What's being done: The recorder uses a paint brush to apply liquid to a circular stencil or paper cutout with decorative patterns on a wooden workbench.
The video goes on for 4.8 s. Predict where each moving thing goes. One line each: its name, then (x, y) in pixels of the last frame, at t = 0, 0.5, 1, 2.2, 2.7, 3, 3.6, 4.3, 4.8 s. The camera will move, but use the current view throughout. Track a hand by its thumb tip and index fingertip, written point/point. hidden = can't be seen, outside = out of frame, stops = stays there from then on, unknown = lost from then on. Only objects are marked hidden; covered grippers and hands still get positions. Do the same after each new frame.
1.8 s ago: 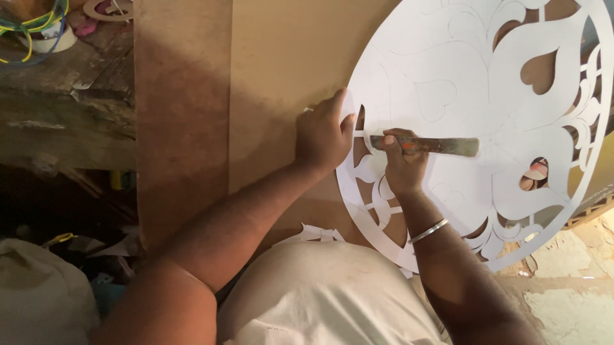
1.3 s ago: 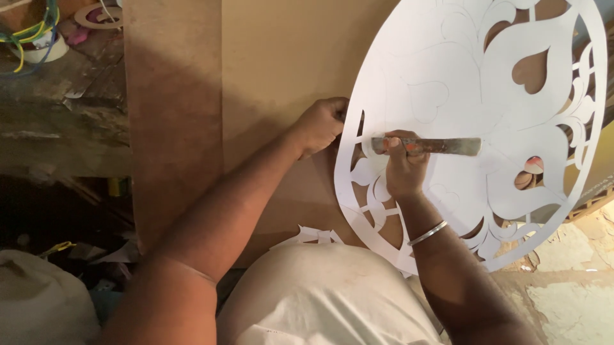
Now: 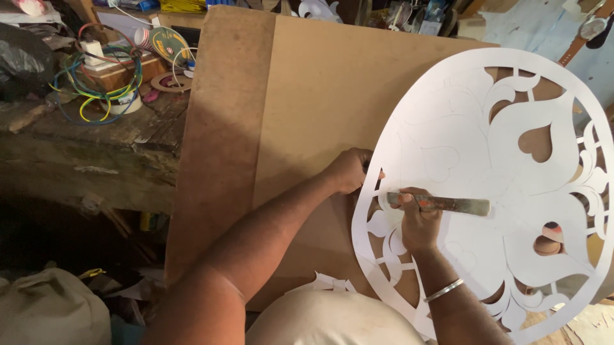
white circular paper stencil: (480, 196) (481, 197) (479, 176) (469, 178) stops
flat metal craft tool with orange marks: (439, 203) (440, 204) (442, 201) (407, 150) (403, 151) (405, 150) (414, 143) (420, 143) (422, 147)
left hand: (382, 178)/(381, 172) (383, 172)/(383, 165) (376, 166)/(377, 158) (369, 193)/(365, 161) stops
right hand: (404, 195)/(401, 193) (407, 196)/(402, 195) (407, 193)/(403, 191) (390, 155)/(392, 161) (388, 157)/(389, 158) (390, 156)/(395, 157) (388, 155)/(393, 162) stops

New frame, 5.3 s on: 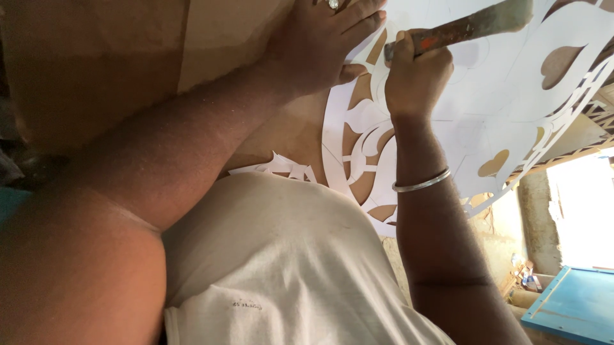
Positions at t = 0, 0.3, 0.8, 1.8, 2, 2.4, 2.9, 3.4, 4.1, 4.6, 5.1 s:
white circular paper stencil: (470, 88) (470, 88) (470, 88) (470, 88) (470, 88) (470, 88) (470, 88) (470, 88) (470, 88) (470, 88) (474, 63)
flat metal craft tool with orange marks: (459, 31) (458, 34) (457, 38) (449, 48) (448, 48) (446, 52) (452, 97) (454, 100) (460, 132) hidden hidden
left hand: (354, 74)/(373, 15) (356, 74)/(373, 14) (355, 75)/(374, 17) (356, 77)/(373, 16) (355, 77)/(372, 17) (354, 76)/(371, 17) (354, 83)/(379, 50) (354, 88)/(371, 68) (358, 88)/(378, 53) (338, 88)/(359, 50) (342, 14)/outside
right hand: (404, 34)/(400, 43) (404, 38)/(399, 46) (402, 42)/(398, 49) (395, 52)/(392, 59) (396, 53)/(390, 59) (394, 56)/(388, 63) (411, 74)/(409, 71) (418, 79)/(417, 74) (428, 114)/(428, 107) unknown

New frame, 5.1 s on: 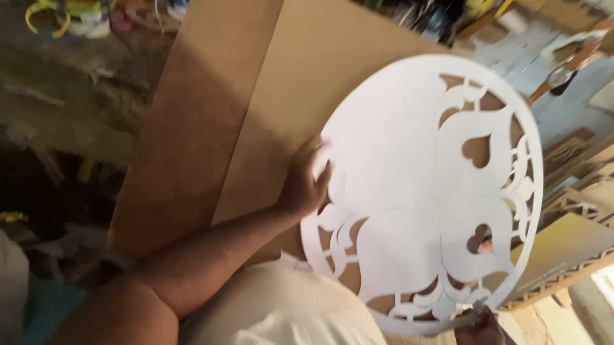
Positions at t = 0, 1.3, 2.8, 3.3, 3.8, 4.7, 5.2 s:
white circular paper stencil: (427, 192) (426, 197) (316, 168) (305, 177) (294, 175) stops
flat metal craft tool with orange marks: hidden (458, 327) hidden hidden (444, 251) (446, 236) (444, 238)
left hand: (331, 166)/(328, 147) (335, 184)/(337, 179) (352, 236)/(374, 210) (361, 233)/(380, 204) (368, 225)/(378, 191) (369, 227)/(382, 208) (369, 227)/(381, 208)

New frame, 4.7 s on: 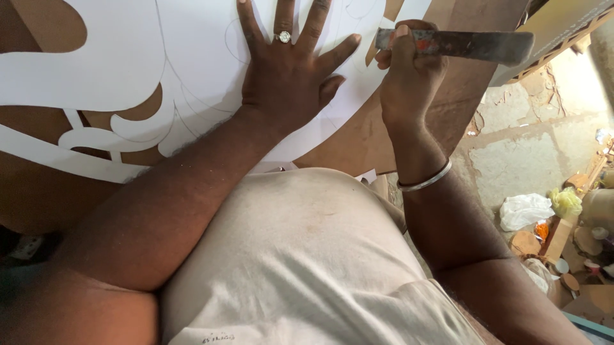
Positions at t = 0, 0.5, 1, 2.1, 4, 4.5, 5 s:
flat metal craft tool with orange marks: (454, 44) (452, 48) (450, 49) (393, 100) hidden hidden (368, 101)
left hand: (342, 78)/(352, 41) (342, 78)/(351, 41) (344, 79)/(355, 40) (319, 105)/(332, 64) outside unknown
right hand: (406, 31)/(396, 33) (401, 37)/(392, 38) (399, 40)/(391, 38) (363, 81)/(365, 71) unknown

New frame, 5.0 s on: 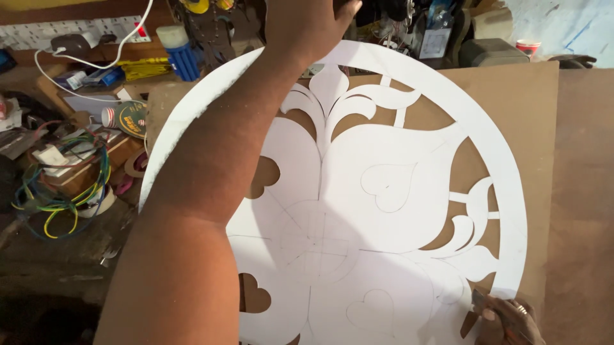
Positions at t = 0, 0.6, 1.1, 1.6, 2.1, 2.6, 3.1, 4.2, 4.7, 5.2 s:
flat metal craft tool with orange marks: (504, 324) (514, 333) outside (592, 322) (571, 300) (576, 291) (574, 288) (564, 288) (560, 288) (559, 290)
left hand: (359, 4)/(336, 0) (343, 0)/(322, 9) (417, 183)/(420, 144) (456, 292)/(462, 255) (455, 295)/(466, 264) (455, 300)/(465, 267) (454, 300)/(462, 269) (452, 299)/(454, 269) stops
right hand: (491, 306)/(489, 295) (496, 317)/(493, 304) (513, 334)/(507, 328) (526, 282)/(524, 274) (507, 269)/(501, 268) (510, 263)/(503, 256) (510, 256)/(502, 253) (503, 261)/(496, 255) (500, 263)/(491, 256) (497, 265)/(491, 256)

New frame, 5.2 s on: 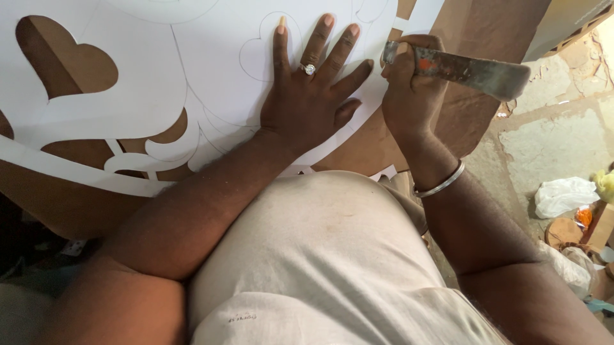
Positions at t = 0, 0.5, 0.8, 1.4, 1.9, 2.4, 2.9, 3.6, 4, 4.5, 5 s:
flat metal craft tool with orange marks: (457, 68) (456, 67) (455, 69) (451, 74) (447, 78) (463, 83) (475, 98) (481, 79) stops
left hand: (361, 102)/(362, 66) (360, 102)/(363, 66) (357, 102)/(363, 65) (361, 104)/(362, 65) (361, 101)/(364, 64) (358, 104)/(363, 65) (355, 105)/(364, 62) (348, 61)/(377, 42) (369, 47)/(384, 42) (361, 77)/(377, 63) (358, 67)/(384, 51)
right hand: (406, 56)/(401, 46) (406, 57)/(400, 46) (405, 61)/(398, 49) (400, 64)/(395, 57) (397, 61)/(393, 61) (410, 66)/(407, 59) (436, 70)/(430, 58) (443, 66)/(420, 63) (439, 70)/(416, 68) stops

